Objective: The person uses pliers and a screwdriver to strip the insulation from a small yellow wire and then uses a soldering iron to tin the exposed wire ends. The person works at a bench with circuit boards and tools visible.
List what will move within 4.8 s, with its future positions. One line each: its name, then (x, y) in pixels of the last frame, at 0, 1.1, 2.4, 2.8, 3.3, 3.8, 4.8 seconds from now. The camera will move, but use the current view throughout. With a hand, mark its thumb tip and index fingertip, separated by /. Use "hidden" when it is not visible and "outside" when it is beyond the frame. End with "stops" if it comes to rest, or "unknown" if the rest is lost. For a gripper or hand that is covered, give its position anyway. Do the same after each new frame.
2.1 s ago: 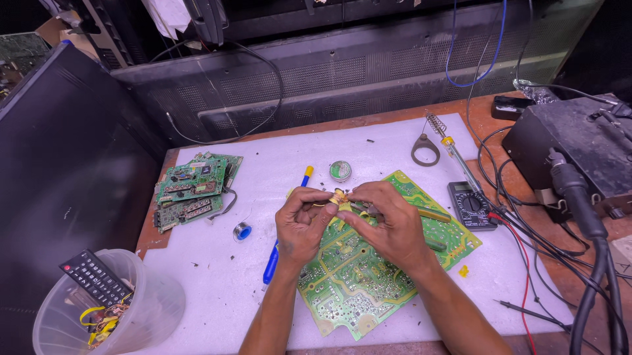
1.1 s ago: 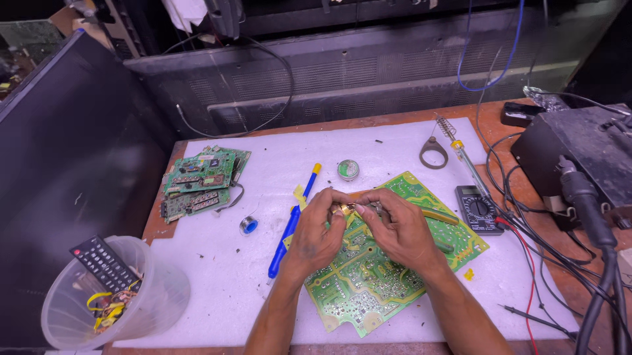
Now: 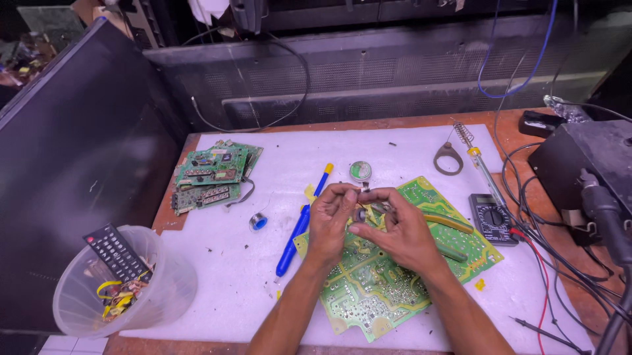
green and yellow pliers: (438, 227) (438, 227) (438, 227) (438, 227) (438, 227) (438, 227) (390, 228)
black and yellow screwdriver: hidden (406, 254) hidden hidden (385, 259) stops
small yellow transformer coil: (361, 211) (377, 213) (350, 243) stops
small core piece with copper wire: (358, 201) (380, 205) (363, 207) (356, 205) (364, 210) (372, 210) (350, 195)
left hand: (350, 191)/(356, 190) (367, 213)/(374, 203) (363, 203)/(367, 211) (354, 205)/(359, 213) (363, 211)/(362, 223) (369, 213)/(370, 215) (350, 199)/(350, 203)
right hand: (353, 227)/(363, 197) (401, 221)/(391, 212) (377, 218)/(376, 209) (359, 219)/(362, 201) (370, 215)/(362, 199) (391, 228)/(389, 212) (405, 237)/(407, 256)

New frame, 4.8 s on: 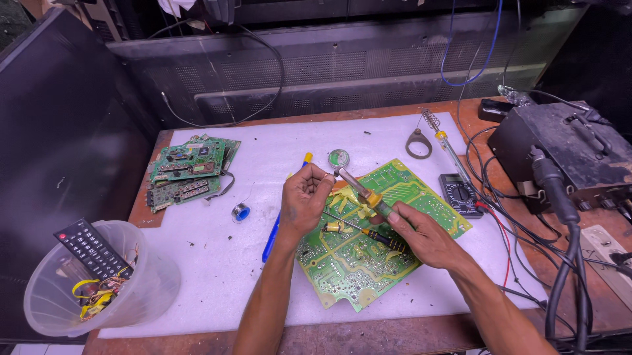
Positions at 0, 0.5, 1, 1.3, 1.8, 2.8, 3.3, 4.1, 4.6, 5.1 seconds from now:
green and yellow pliers: (372, 200) (368, 206) (370, 201) (373, 200) (377, 167) (384, 196) (373, 203) (380, 193) (369, 193) (366, 193)
small core piece with copper wire: (333, 176) (329, 176) (330, 176) (332, 176) (308, 169) (353, 183) (343, 178) (331, 169) (327, 170) (325, 169)
left hand: (333, 180)/(333, 184) (329, 179)/(329, 185) (335, 183)/(336, 188) (336, 183)/(340, 188) (305, 172)/(311, 178) (355, 188)/(357, 188) (343, 180)/(342, 180) (329, 171)/(328, 175) stops
right hand: (386, 208)/(388, 227) (384, 212)/(384, 233) (367, 227)/(381, 209) (372, 218)/(372, 203) (386, 191)/(398, 171) (361, 185)/(351, 175) (376, 213)/(384, 201) (400, 199)/(398, 218) (381, 209)/(387, 220) (375, 211)/(384, 219)

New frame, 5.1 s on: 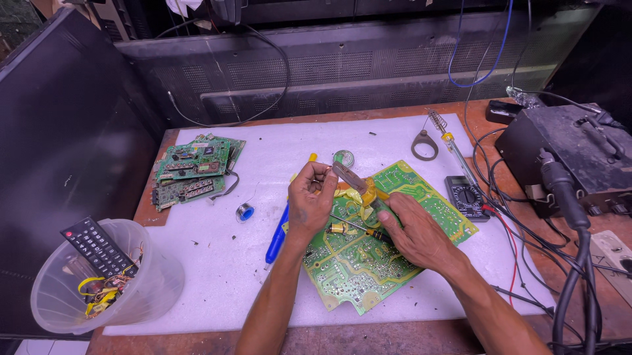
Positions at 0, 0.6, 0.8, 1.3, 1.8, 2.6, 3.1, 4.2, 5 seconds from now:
left hand: (333, 172)/(334, 177) (329, 177)/(331, 182) (328, 180)/(331, 188) (336, 178)/(339, 183) (332, 178)/(336, 183) (328, 176)/(329, 185) (330, 183)/(329, 195) (333, 172)/(334, 171) (336, 181)/(333, 189)
right hand: (381, 213)/(390, 221) (375, 217)/(375, 195) (377, 218)/(379, 198) (377, 213)/(383, 203) (378, 218)/(372, 212) (378, 229)/(382, 203) (375, 219)/(378, 198) (372, 223)/(378, 195) (371, 234)/(359, 227)

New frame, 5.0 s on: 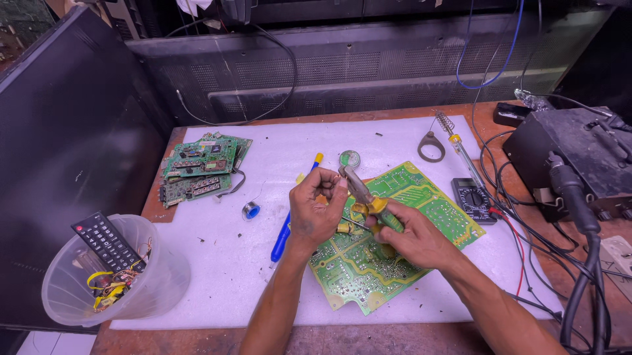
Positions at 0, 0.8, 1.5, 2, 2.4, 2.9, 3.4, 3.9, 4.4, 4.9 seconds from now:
green and yellow pliers: (375, 205) (381, 204) (386, 194) (387, 191) (389, 192) (381, 201) (379, 203) (382, 202) (377, 206) (376, 192)
left hand: (344, 180)/(340, 188) (342, 179)/(343, 186) (334, 174)/(337, 178) (340, 177)/(340, 181) (336, 179)/(337, 183) (350, 177)/(351, 182) (348, 181)/(345, 190) (356, 191)/(353, 199) (354, 189)/(350, 202) (356, 184)/(370, 184)
right hand: (377, 234)/(365, 227) (386, 229)/(378, 215) (399, 213)/(395, 199) (398, 209)/(395, 200) (381, 216)/(381, 206) (378, 219)/(374, 211) (374, 221)/(375, 212) (375, 222)/(380, 209) (373, 218)/(370, 210) (379, 201)/(380, 190)

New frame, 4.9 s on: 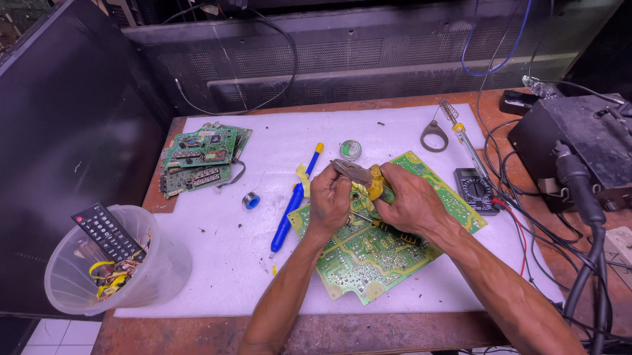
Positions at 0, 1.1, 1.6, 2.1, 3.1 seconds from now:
green and yellow pliers: (375, 183) (374, 197) (367, 188) stops
small core piece with copper wire: (339, 173) (336, 159) (331, 158) (333, 162) (316, 154)
left hand: (354, 175)/(368, 175) (331, 163)/(343, 157) (321, 159)/(334, 155) (329, 168)/(332, 145) (315, 159)/(310, 139)
right hand: (378, 193)/(379, 181) (372, 210)/(383, 192) (341, 188)/(333, 158) (347, 180)/(342, 173) (351, 206)/(344, 193)

